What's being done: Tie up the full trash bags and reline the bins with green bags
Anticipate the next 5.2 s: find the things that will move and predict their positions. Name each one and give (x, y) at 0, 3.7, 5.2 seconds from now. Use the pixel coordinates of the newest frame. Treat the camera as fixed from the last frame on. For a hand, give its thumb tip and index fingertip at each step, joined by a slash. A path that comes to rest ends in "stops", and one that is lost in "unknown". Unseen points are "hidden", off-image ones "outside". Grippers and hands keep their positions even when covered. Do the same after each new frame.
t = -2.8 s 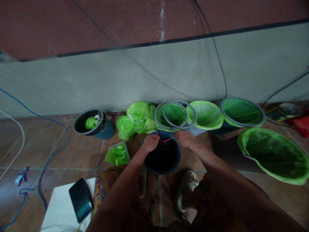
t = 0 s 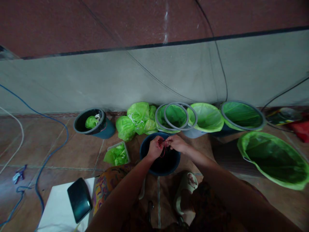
black trash bag with red drawstring: (163, 156) (127, 134) (123, 137)
green bin liner bag: (116, 156) (116, 156) (97, 137)
left hand: (165, 143)/(165, 143) (131, 135)/(129, 133) unknown
right hand: (167, 143)/(164, 146) (137, 140)/(139, 136) (101, 127)/(101, 127)

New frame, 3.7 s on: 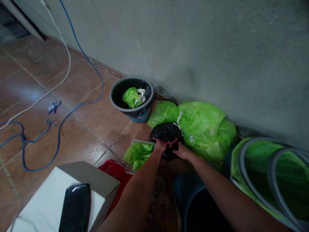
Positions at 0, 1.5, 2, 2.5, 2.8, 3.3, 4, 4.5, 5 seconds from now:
black trash bag with red drawstring: (168, 137) (170, 149) stops
green bin liner bag: (138, 155) (141, 140) (236, 228) hidden hidden hidden outside hidden hidden
right hand: (174, 151)/(177, 144) (159, 128)/(155, 123) unknown

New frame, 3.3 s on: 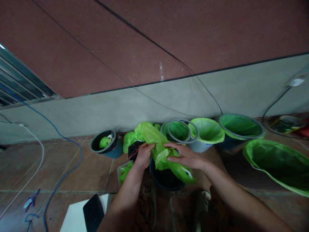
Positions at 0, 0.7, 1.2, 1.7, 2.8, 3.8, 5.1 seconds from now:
green bin liner bag: (163, 153) (169, 161) (167, 160) (170, 155) (173, 157) (172, 153) (168, 143)
left hand: (157, 145)/(157, 143) (140, 151)/(140, 154) (162, 146)/(158, 137) (155, 143)/(158, 141) (165, 147)/(167, 146) (166, 147)/(168, 145) (157, 145)/(159, 139)
right hand: (169, 160)/(163, 147) (193, 136)/(193, 136) (185, 139)/(186, 140) (184, 140)/(186, 142) (183, 143)/(177, 140) (176, 144)/(170, 141) (173, 149)/(172, 134)

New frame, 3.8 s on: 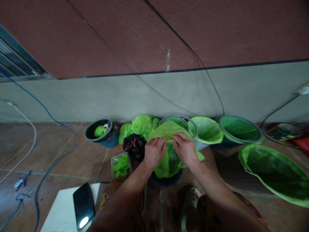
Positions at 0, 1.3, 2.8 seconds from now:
green bin liner bag: (169, 150) (166, 139) (183, 131)
left hand: (164, 143)/(166, 141) (154, 140)/(157, 134) (120, 145)/(126, 136)
right hand: (174, 141)/(168, 138) (170, 146)/(172, 130) (251, 165)/(240, 154)

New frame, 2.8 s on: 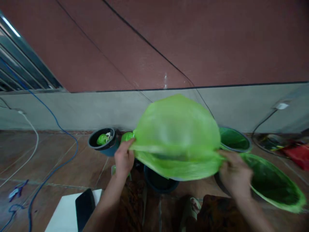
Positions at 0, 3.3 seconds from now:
green bin liner bag: (177, 139) (162, 177)
left hand: (126, 150)/(130, 143) (157, 163)/(159, 166)

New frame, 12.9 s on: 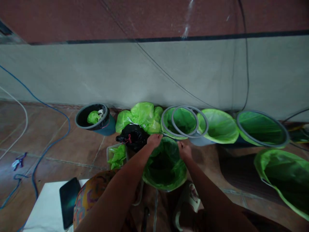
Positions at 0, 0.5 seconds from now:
left hand: (162, 135)/(160, 140) (159, 142)/(158, 140)
right hand: (178, 143)/(176, 145) (177, 151)/(177, 148)

